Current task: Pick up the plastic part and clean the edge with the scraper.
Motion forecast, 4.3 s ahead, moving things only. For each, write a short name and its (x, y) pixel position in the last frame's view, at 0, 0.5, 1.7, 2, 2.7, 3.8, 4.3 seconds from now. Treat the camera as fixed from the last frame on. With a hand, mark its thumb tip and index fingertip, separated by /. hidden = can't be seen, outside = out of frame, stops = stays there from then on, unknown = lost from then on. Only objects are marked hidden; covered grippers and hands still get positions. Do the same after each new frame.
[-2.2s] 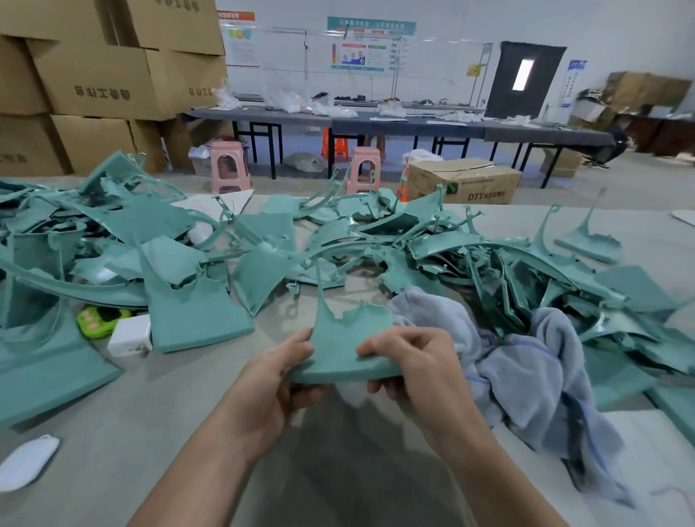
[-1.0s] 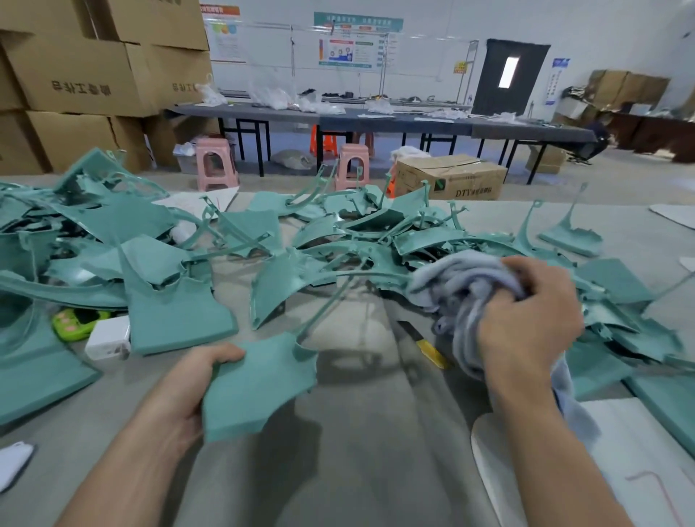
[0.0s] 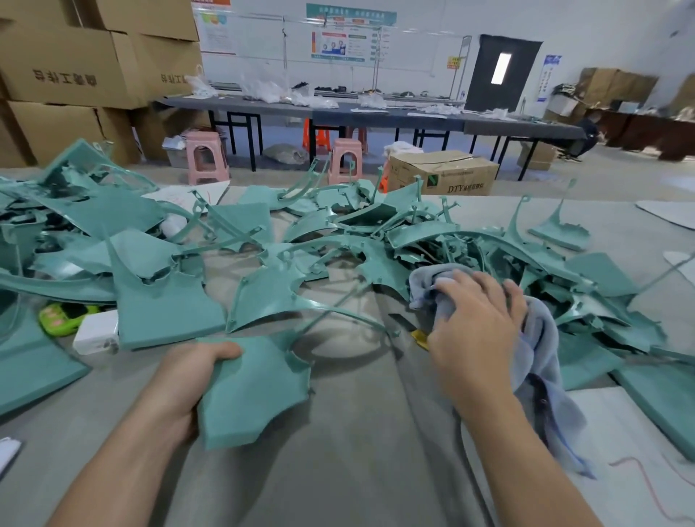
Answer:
green plastic part with thin curved arm: (255, 386) (243, 396) (273, 317) (273, 330) (276, 329) (272, 334) (271, 361)
blue-grey cloth: (521, 342) (493, 347) stops
yellow-handled scraper knife: (416, 335) hidden (422, 310) (334, 328) (377, 305) (348, 312) (344, 315)
left hand: (242, 355)/(249, 357) (235, 366)/(240, 370) (242, 350)/(258, 318) (246, 359)/(259, 317) (256, 347)/(265, 318) (260, 348)/(269, 320) (255, 345)/(256, 342)
right hand: (451, 306)/(436, 288) (372, 316)/(367, 264) (449, 320)/(441, 326) (349, 339)/(343, 342) (382, 313)/(378, 336) (358, 317)/(360, 342) (355, 320)/(369, 347)

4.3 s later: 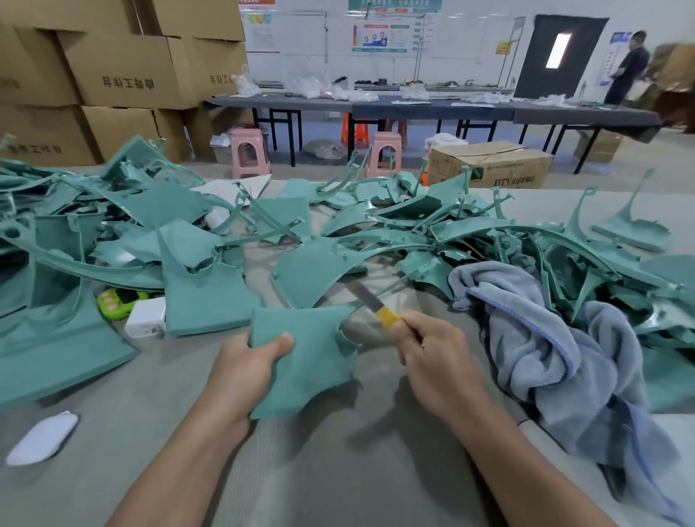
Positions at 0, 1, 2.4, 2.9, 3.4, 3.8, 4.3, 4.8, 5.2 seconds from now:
green plastic part with thin curved arm: (306, 356) (308, 362) (302, 370) (299, 365) (288, 345) (291, 343) (298, 326) (288, 321) (348, 348)
yellow-handled scraper knife: (383, 313) (399, 309) (381, 348) (378, 360) (361, 347) (372, 335) (320, 367) (371, 312) (380, 308)
left hand: (290, 339)/(292, 336) (294, 349)/(300, 349) (291, 354)/(300, 346) (289, 349)/(294, 343) (273, 334)/(277, 327) (274, 333)/(277, 328) (263, 320)/(278, 323) (255, 315)/(265, 316) (312, 340)/(313, 312)
right hand: (395, 320)/(409, 349) (411, 309)/(419, 342) (392, 350)/(373, 345) (392, 358)/(369, 354) (376, 353)/(363, 357) (381, 347)/(369, 354) (336, 374)/(336, 390) (377, 332)/(369, 352) (375, 328)/(368, 343)

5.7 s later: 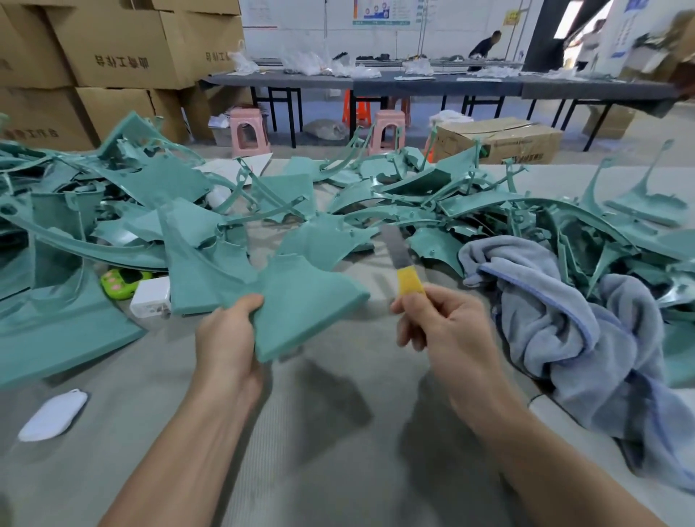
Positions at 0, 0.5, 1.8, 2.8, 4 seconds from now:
green plastic part with thin curved arm: (299, 302) (306, 295) (344, 347) (333, 293) (260, 280)
blue-grey cloth: (576, 331) (576, 331) (576, 331) (576, 331) (612, 325)
yellow-handled scraper knife: (405, 272) (385, 282) (397, 296) (442, 267) (414, 341)
left hand: (265, 298)/(264, 287) (290, 306)/(284, 313) (317, 307)/(338, 312) (295, 344)/(323, 275) (237, 274)/(248, 300)
right hand: (405, 295)/(393, 314) (388, 298)/(390, 328) (391, 317)/(377, 332) (439, 285)/(435, 315) (475, 271)/(482, 283)

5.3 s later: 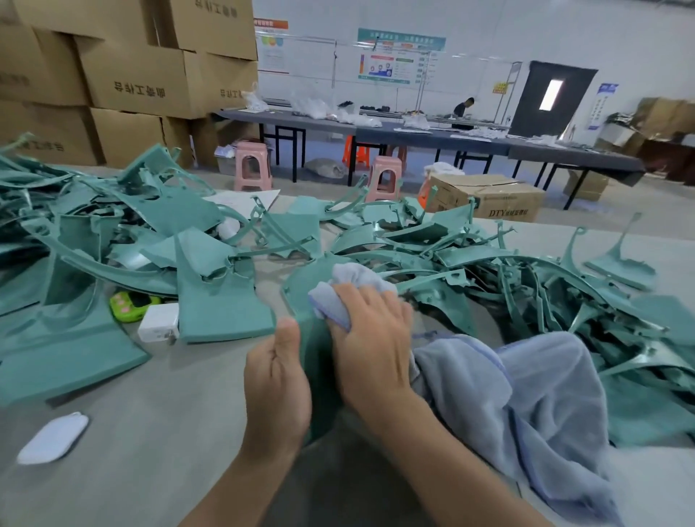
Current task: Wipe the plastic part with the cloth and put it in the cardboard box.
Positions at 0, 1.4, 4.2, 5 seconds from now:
green plastic part with thin curved arm: (315, 348) (258, 333) (366, 334) (365, 343)
blue-grey cloth: (489, 391) (426, 384) (527, 403) (481, 374)
left hand: (284, 315)/(294, 363) (245, 318)/(268, 326) (391, 369)/(382, 362) (367, 376)/(372, 340)
right hand: (331, 309)/(335, 297) (265, 410)/(280, 419) (419, 312)/(408, 310) (436, 282)/(451, 279)

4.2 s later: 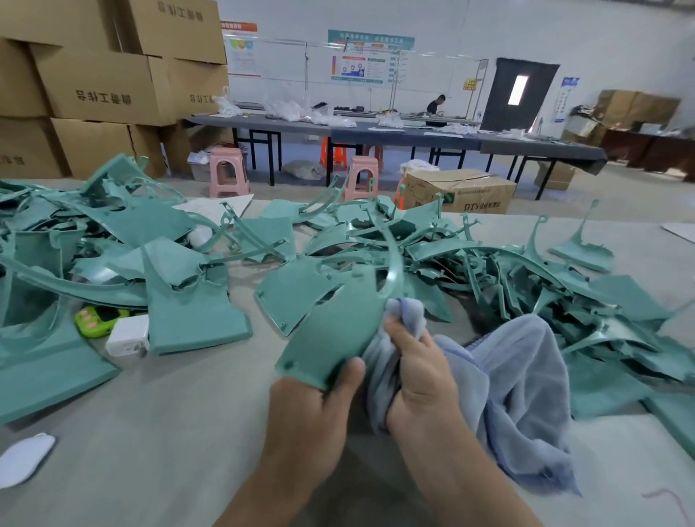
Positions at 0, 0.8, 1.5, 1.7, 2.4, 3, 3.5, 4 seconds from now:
green plastic part with thin curved arm: (335, 331) (331, 340) (314, 321) (300, 316) (317, 328) (325, 326) (331, 325) (417, 336)
blue-grey cloth: (489, 386) (449, 362) (471, 386) (465, 390) (470, 387) (461, 387) (453, 390) (443, 390)
left hand: (359, 364)/(352, 358) (335, 372)/(337, 337) (334, 351)/(333, 320) (315, 349)/(317, 354) (337, 357)/(338, 366) unknown
right hand: (385, 307)/(377, 305) (406, 277)/(418, 273) (350, 341)/(352, 350) (339, 359)/(339, 359) (329, 335)/(350, 281) (326, 303)/(323, 269) (410, 346)/(399, 311) (441, 354)/(427, 351)

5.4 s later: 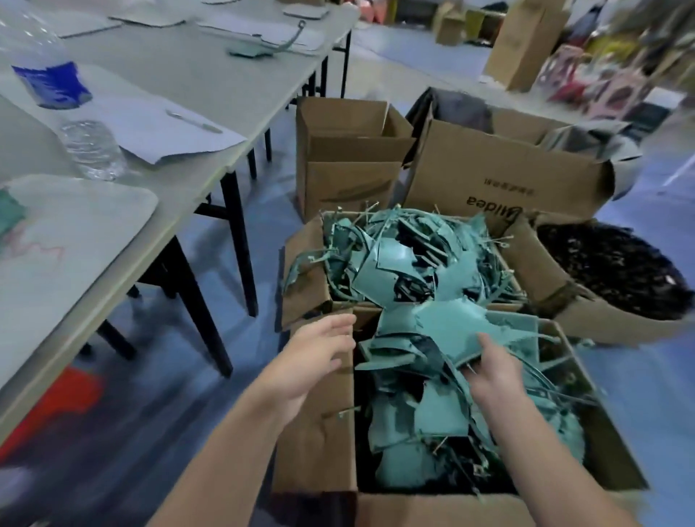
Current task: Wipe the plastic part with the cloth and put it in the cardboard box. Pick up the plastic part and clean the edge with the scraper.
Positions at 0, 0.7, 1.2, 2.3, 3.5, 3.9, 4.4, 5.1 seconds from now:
left hand: (351, 341)/(358, 316) (38, 291)/(15, 289) unknown
right hand: (469, 338)/(467, 340) (21, 298)/outside unknown

